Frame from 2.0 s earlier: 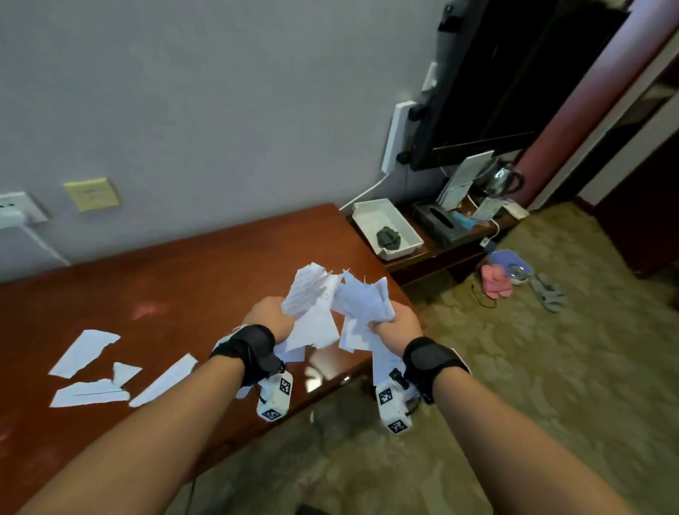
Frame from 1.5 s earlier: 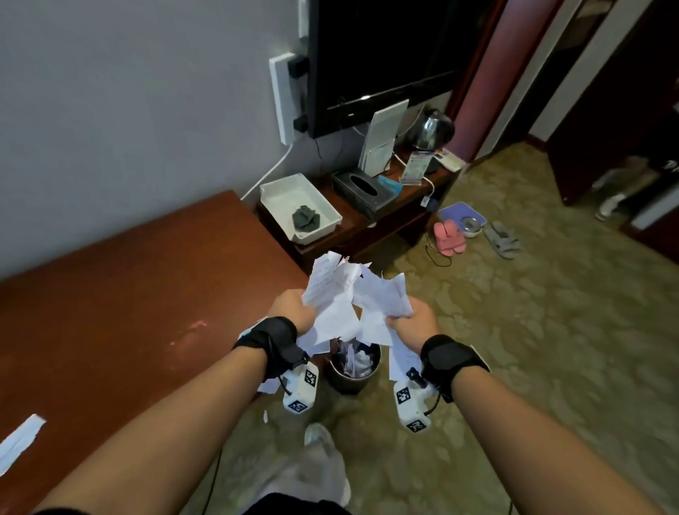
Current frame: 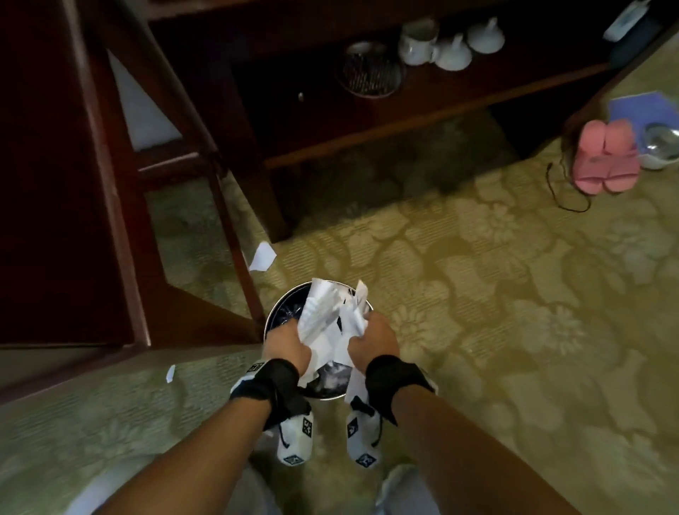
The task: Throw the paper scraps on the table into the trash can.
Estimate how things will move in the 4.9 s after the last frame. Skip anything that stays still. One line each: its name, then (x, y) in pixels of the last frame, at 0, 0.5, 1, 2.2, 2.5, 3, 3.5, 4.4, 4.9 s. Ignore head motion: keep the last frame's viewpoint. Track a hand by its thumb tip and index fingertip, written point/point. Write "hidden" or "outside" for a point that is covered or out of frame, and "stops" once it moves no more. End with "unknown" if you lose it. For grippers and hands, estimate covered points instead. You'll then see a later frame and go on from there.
bunch of torn white paper: (318, 322) (328, 312) (330, 319) (340, 332) (330, 340) (330, 340) (330, 340) hidden hidden
bunch of torn white paper: (352, 324) (328, 365) (338, 369) hidden hidden hidden hidden hidden hidden
left hand: (300, 342)/(302, 332) (309, 338)/(309, 316) (304, 335)/(310, 323) (326, 357)/(326, 357) (332, 380)/(332, 363) outside/(242, 419) unknown
right hand: (355, 341)/(358, 326) (339, 348)/(343, 334) (353, 339)/(358, 336) (356, 315)/(351, 317) (369, 342)/(357, 341) (593, 442)/(456, 382) unknown

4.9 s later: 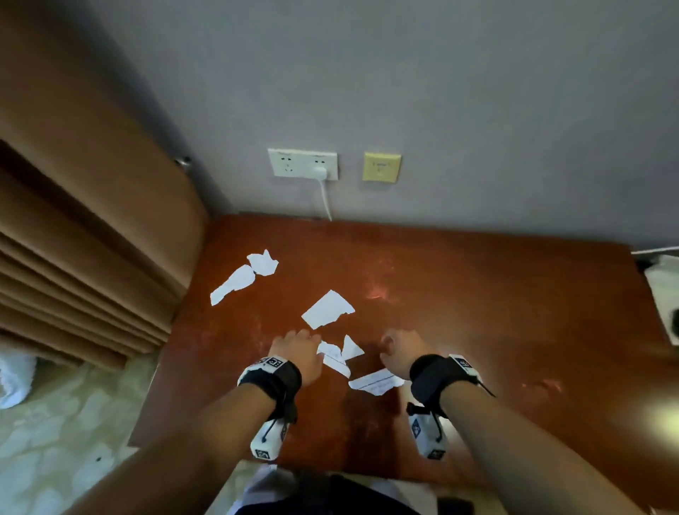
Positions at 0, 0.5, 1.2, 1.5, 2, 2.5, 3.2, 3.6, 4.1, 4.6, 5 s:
long white paper strip: (377, 381) (369, 386) (361, 395) (346, 382) (317, 360) (346, 354) (345, 356) (328, 333) hidden hidden hidden
wide four-sided paper scrap: (327, 309) (327, 309) (327, 309) (327, 309) (327, 309) (327, 309) (327, 309) (327, 310) (316, 319) (329, 328) (404, 325)
elongated rounded paper scrap: (233, 284) (233, 284) (248, 273) (255, 285) (256, 296) (255, 300) (275, 275) (276, 280) (275, 313) (300, 319) (353, 316)
left hand: (321, 352)/(318, 336) (296, 322)/(299, 311) (244, 292)/(250, 270) (243, 291)/(251, 279) (241, 291)/(253, 282) (245, 291)/(250, 286) (268, 275)/(270, 262) (263, 277)/(269, 274) (266, 305)/(273, 303) (293, 316)/(298, 307) (347, 315)/(355, 311)
right hand: (384, 354)/(380, 347) (389, 385)/(383, 362) (366, 387)/(370, 375) (343, 372)/(345, 362) (319, 355)/(328, 347) (350, 355)/(357, 345) (348, 353)/(354, 349) (332, 325)/(335, 323) (327, 323)/(324, 308) (344, 325)/(339, 319) (421, 336)/(421, 341)

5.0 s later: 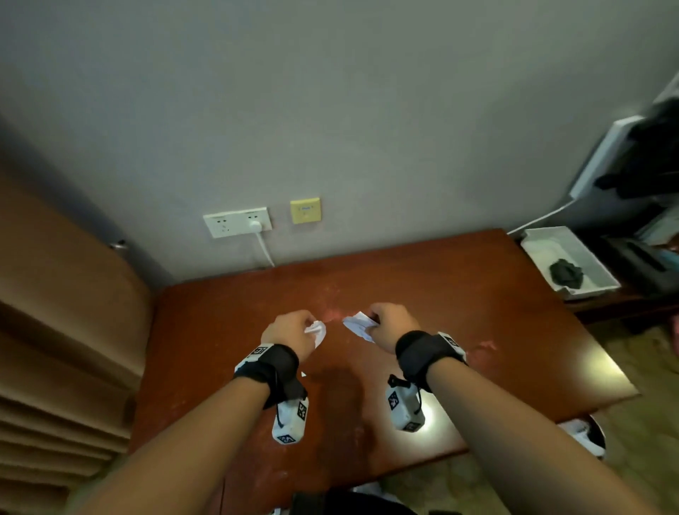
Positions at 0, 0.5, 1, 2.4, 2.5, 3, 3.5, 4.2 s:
wide four-sided paper scrap: (360, 325) (378, 382) (316, 385) (370, 369) (396, 359) (615, 395) outside outside
elongated rounded paper scrap: (316, 331) (315, 377) (297, 400) (302, 395) (329, 379) (556, 378) outside (677, 416)
left hand: (311, 330)/(317, 325) (310, 375)/(314, 372) (290, 404)/(290, 391) (296, 399)/(300, 385) (324, 381)/(328, 370) (551, 380)/(543, 388) outside (678, 418)/(668, 411)
right hand: (374, 326)/(374, 328) (396, 382)/(404, 390) (326, 373)/(326, 380) (372, 360)/(369, 352) (401, 351)/(397, 341) (631, 391)/(633, 392) outside outside

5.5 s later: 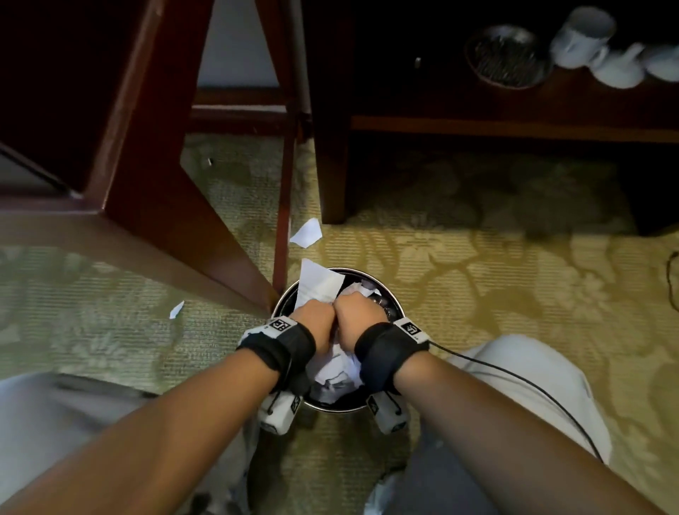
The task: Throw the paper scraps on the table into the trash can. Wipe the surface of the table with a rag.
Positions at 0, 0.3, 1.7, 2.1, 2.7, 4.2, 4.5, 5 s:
left hand: (327, 337)/(329, 334) (323, 305)/(331, 303) unknown
right hand: (342, 323)/(342, 310) (364, 308)/(349, 310) unknown

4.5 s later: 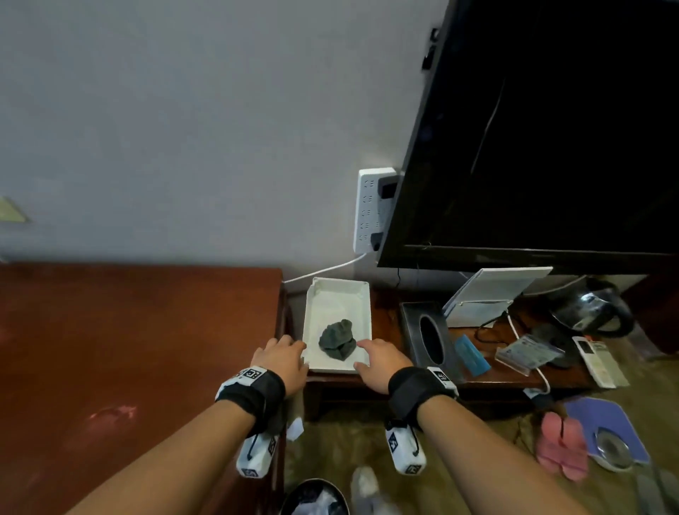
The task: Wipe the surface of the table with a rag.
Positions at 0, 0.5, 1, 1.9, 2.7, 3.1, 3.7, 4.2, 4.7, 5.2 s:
dark gray-green rag: (337, 339) (338, 333) (334, 339) (234, 379) (167, 371) (193, 360) (185, 346) (185, 336) (193, 327) (203, 314)
left hand: (308, 360)/(306, 341) (321, 361)/(315, 348) (314, 378)/(312, 364) (176, 454)/(180, 417) (84, 417)/(102, 391) (97, 399)/(120, 361) (78, 383)/(121, 347) (78, 377)/(123, 348) (71, 375)/(123, 347) (72, 370)/(124, 347)
right hand: (355, 360)/(357, 340) (347, 351)/(340, 331) (337, 345)/(330, 335) (249, 377)/(238, 374) (181, 368)/(172, 366) (185, 373)/(192, 358) (154, 368)/(173, 343) (147, 353)/(175, 336) (161, 336)/(182, 323) (182, 329)/(194, 313)

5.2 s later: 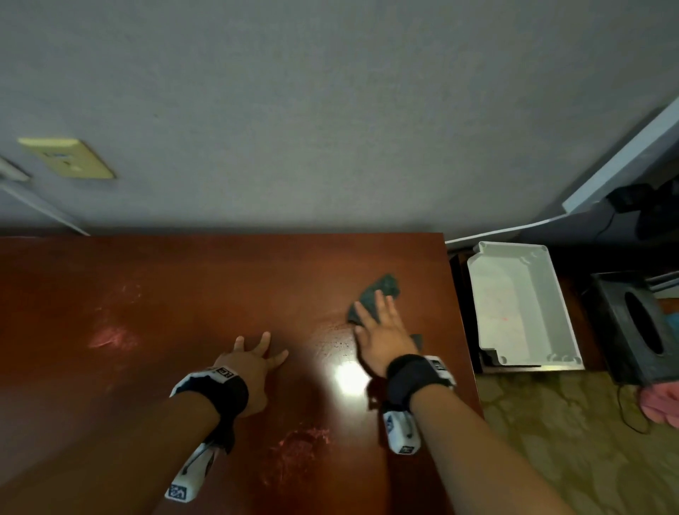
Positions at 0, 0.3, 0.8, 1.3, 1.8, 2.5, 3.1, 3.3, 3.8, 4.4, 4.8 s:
dark gray-green rag: (375, 303) (444, 301) (304, 295) (437, 266) (312, 263) (361, 237) (400, 238) (396, 235) (244, 245) (360, 304) (297, 364)
left hand: (248, 392)/(291, 351) (248, 394)/(292, 351) (252, 394)/(289, 350) (247, 393)/(290, 351) (257, 389)/(282, 347) (265, 363)/(270, 313) (264, 364)/(271, 315) (264, 364)/(271, 314) (262, 361)/(267, 314) (261, 362)/(268, 315) (210, 383)/(227, 356)
right hand: (358, 326)/(359, 301) (411, 308)/(426, 292) (286, 326)/(288, 301) (410, 272)/(423, 260) (294, 287)/(297, 269) (335, 256)/(343, 238) (376, 255)/(385, 240) (367, 249)/(382, 236) (223, 272)/(232, 262) (336, 324)/(344, 311) (273, 404)/(285, 386)

